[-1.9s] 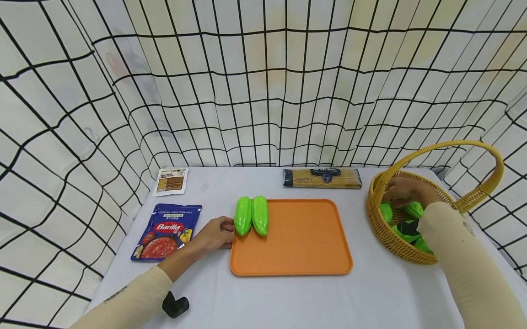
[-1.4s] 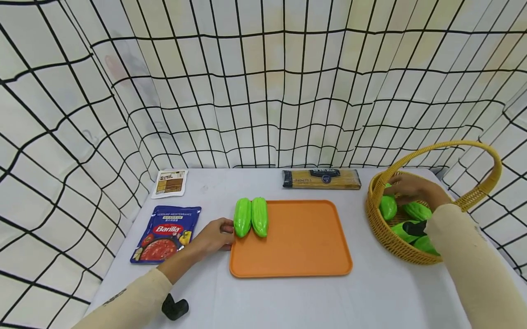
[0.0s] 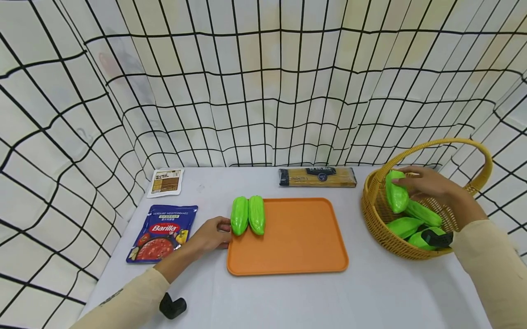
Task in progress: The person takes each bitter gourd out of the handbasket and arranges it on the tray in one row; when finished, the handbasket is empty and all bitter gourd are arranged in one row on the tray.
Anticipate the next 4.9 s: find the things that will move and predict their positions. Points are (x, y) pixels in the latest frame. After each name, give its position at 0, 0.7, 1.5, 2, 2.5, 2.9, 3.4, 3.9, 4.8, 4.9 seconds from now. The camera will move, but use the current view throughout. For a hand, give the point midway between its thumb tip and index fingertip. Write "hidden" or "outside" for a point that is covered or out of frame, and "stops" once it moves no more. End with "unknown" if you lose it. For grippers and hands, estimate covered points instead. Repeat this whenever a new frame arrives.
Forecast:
green bitter gourd: (396, 191) (402, 199) (400, 215) (386, 222) (366, 228) (351, 231) (338, 235) (325, 237) (310, 226) (308, 225)
right hand: (383, 175) (391, 181) (384, 194) (368, 201) (347, 207) (331, 210) (319, 217) (308, 219) (292, 206) (291, 206)

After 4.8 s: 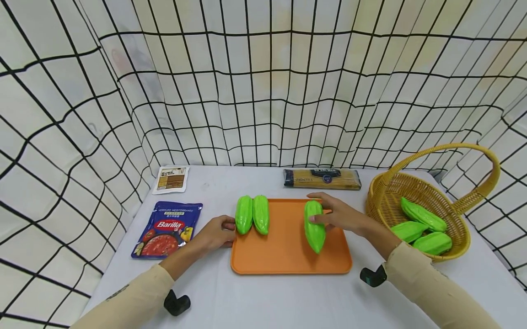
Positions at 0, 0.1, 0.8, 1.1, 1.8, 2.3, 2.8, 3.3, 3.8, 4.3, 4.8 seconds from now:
green bitter gourd: (315, 227) (313, 225) (300, 218) (295, 219) (288, 215) (285, 214) (281, 214) stops
right hand: (297, 207) (296, 207) (284, 200) (281, 202) (275, 200) (273, 199) (269, 201) (268, 200) (270, 201) (275, 197) (289, 196)

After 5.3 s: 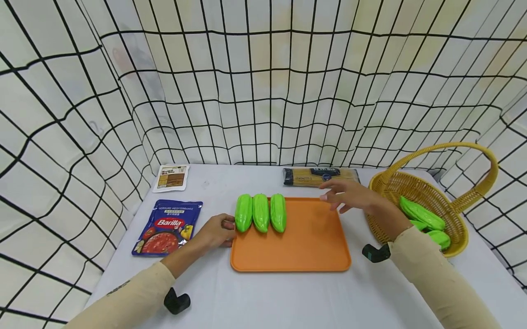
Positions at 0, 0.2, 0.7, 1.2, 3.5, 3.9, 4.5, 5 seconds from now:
green bitter gourd: (422, 213) (422, 213) (422, 213) (422, 213) (413, 205) (411, 204) (406, 199) (406, 197)
right hand: (309, 193) (318, 191) (349, 201) (384, 194) (397, 195) (397, 199) (394, 193) (393, 190)

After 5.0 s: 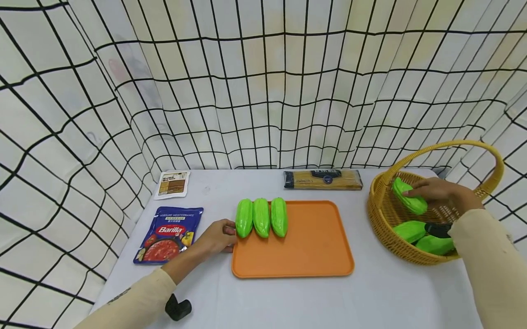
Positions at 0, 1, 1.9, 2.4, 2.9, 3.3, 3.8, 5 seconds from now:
green bitter gourd: (409, 196) (416, 194) (428, 203) (418, 214) (392, 214) (373, 219) (354, 222) (317, 220)
right hand: (396, 190) (404, 188) (423, 203) (410, 206) (385, 211) (362, 210) (340, 209) (298, 202)

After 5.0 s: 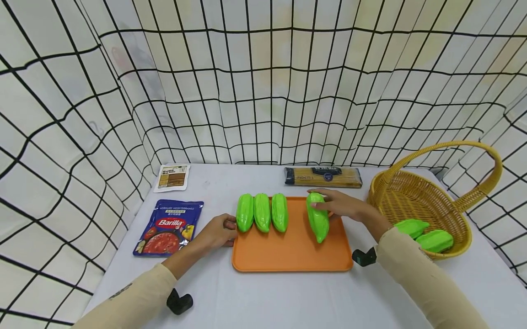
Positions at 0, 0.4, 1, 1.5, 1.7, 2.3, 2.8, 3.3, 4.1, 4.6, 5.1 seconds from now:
green bitter gourd: (318, 217) (308, 216) (298, 213) stops
right hand: (299, 198) (293, 200) (287, 197) (287, 198) (287, 198) (289, 200) (290, 200) (298, 195) (347, 202) (375, 207) (378, 204)

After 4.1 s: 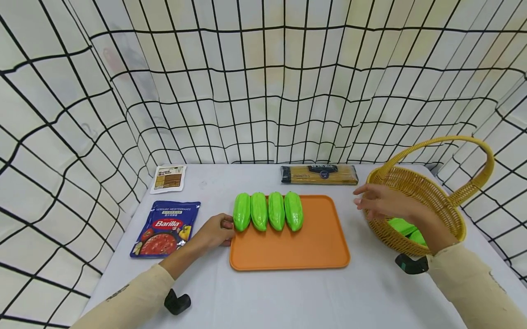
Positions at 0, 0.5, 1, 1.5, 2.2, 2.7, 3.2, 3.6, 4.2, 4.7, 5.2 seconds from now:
green bitter gourd: (403, 225) (403, 225) (404, 224) (401, 220) (398, 217) (395, 216) (392, 208) (393, 209) stops
right hand: (343, 199) (370, 203) (374, 200) (370, 195) (377, 191) (373, 197) (373, 189) (374, 197) (375, 208) (376, 210) (378, 205)

